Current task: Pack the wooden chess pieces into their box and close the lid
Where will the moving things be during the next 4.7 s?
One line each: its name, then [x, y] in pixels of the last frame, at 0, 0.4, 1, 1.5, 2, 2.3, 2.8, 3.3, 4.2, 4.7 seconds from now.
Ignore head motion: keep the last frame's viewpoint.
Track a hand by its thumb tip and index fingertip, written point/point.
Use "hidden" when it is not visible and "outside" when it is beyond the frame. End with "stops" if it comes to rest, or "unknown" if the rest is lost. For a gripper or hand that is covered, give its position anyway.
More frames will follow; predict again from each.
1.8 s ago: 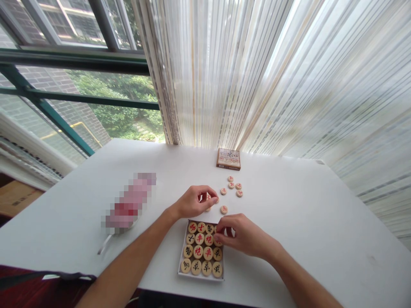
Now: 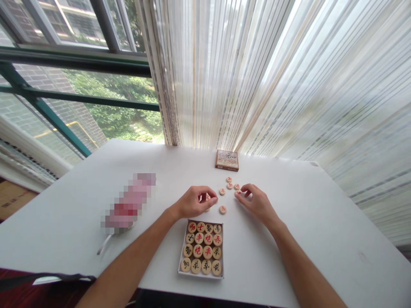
round wooden chess piece with red character: [238, 193] [238, 194] [228, 199] [223, 203] [222, 201] [221, 202] [221, 200] [221, 200] [220, 202] [220, 203]
left hand: [216, 200]/[217, 201] [217, 201]/[218, 201] [218, 201]/[219, 200] [220, 205]/[220, 200] [221, 205]/[221, 200] [220, 207]/[221, 199] stops
right hand: [238, 194]/[241, 193] [238, 194]/[240, 194] [229, 203]/[230, 199] [225, 209]/[223, 202] [225, 208]/[222, 200] [225, 207]/[221, 200] [225, 206]/[221, 198] [224, 207]/[221, 199] [223, 207]/[224, 202] [224, 205]/[224, 202]

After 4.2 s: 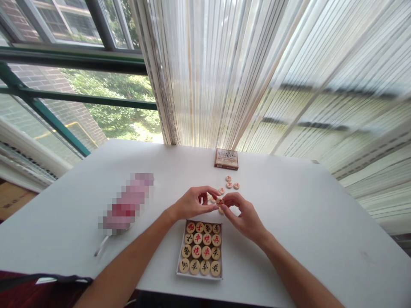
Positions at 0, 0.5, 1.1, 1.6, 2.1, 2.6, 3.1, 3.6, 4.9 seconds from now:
round wooden chess piece with red character: [219, 202] [219, 203] [219, 203] [220, 202] [223, 199] [224, 197] [228, 198] [224, 198] [217, 252]
left hand: [217, 208]/[220, 197] [219, 209]/[220, 200] [218, 209]/[220, 198] [219, 209]/[217, 201] [215, 195]/[214, 192] [205, 184]/[205, 187] [203, 184]/[204, 186] [203, 183]/[204, 185] [200, 236]/[208, 234]
right hand: [222, 206]/[222, 202] [223, 205]/[223, 202] [223, 204]/[225, 203] [223, 204]/[225, 202] [228, 200]/[223, 198] [225, 202]/[223, 196] [227, 199]/[227, 198] [225, 201]/[224, 194] [220, 251]/[222, 253]

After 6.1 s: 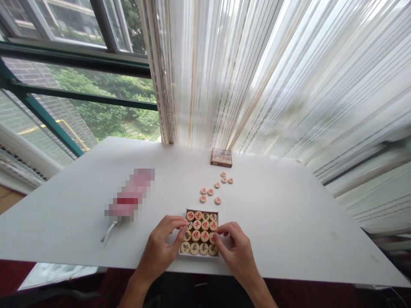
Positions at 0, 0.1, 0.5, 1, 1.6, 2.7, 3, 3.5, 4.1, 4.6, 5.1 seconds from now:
round wooden chess piece with red character: [231, 181] [231, 181] [231, 181] [231, 181] [230, 180] [224, 183] [216, 190] [212, 184] [216, 187] stops
left hand: [184, 229]/[188, 227] [183, 229]/[187, 227] [184, 229]/[188, 227] [185, 230]/[188, 228] [217, 180]/[218, 180] [212, 183]/[212, 183] [217, 190]/[214, 190] [213, 182]/[214, 181] [216, 194]/[219, 186] [216, 196]/[218, 188] [216, 192]/[218, 187]
right hand: [217, 235]/[217, 237] [218, 235]/[218, 235] [218, 235]/[218, 236] [227, 222]/[225, 220] [231, 180]/[231, 176] [225, 187]/[224, 180] [219, 195]/[217, 191] [229, 185]/[229, 184] [220, 190]/[219, 188] stops

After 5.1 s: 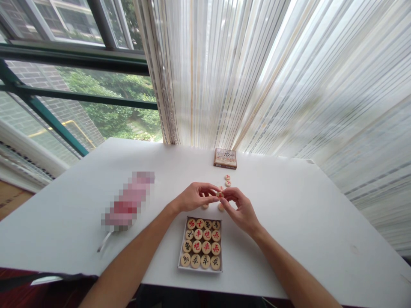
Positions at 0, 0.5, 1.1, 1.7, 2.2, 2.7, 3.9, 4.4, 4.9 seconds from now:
round wooden chess piece with red character: [220, 195] [220, 193] [219, 192] [218, 196] [218, 187] [216, 191] [215, 259] [215, 263] [216, 263]
left hand: [219, 199]/[222, 193] [218, 197]/[219, 190] [219, 197]/[219, 190] [220, 198]/[218, 193] [215, 188]/[219, 182] [217, 193]/[216, 188] [215, 264]/[216, 261] [212, 265]/[216, 264] [217, 261]/[217, 262]
right hand: [222, 200]/[222, 194] [223, 199]/[221, 191] [222, 198]/[220, 188] [220, 201]/[217, 193] [224, 197]/[222, 189] [228, 192]/[225, 188] [236, 185]/[233, 184] stops

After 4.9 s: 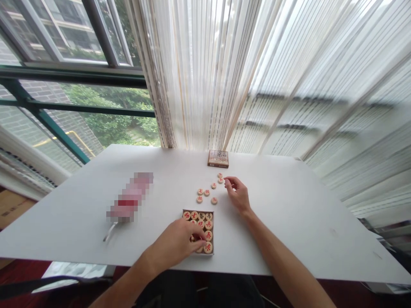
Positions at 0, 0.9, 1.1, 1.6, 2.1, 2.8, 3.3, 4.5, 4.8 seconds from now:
round wooden chess piece with red character: [220, 175] [221, 176] [225, 176] [224, 179] [211, 189] stops
left hand: [208, 243]/[208, 245] [200, 173]/[201, 177] [200, 174]/[201, 178] [201, 176]/[202, 180] [211, 189]/[211, 187] [209, 189]/[212, 185] [210, 191]/[213, 185] stops
right hand: [227, 180]/[224, 179] [230, 184]/[219, 175] [230, 182]/[223, 176] [226, 181]/[224, 176] [213, 194]/[209, 185] [212, 193]/[212, 185] stops

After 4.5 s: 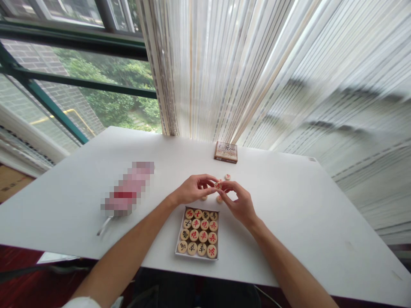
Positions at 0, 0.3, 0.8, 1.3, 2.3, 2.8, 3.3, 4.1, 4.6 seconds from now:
round wooden chess piece with red character: [218, 186] [217, 186] [219, 183] [219, 185] [216, 187] [217, 182] [213, 220] [206, 239] [202, 250]
left hand: [218, 190]/[220, 183] [219, 191]/[220, 184] [216, 190]/[218, 182] [216, 190]/[218, 184] [217, 190]/[215, 186] [218, 187]/[216, 183] [212, 227]/[213, 222] unknown
right hand: [220, 191]/[220, 185] [222, 190]/[220, 185] [224, 189]/[221, 183] [221, 192]/[220, 181] [219, 194]/[215, 186] [233, 182]/[229, 179] stops

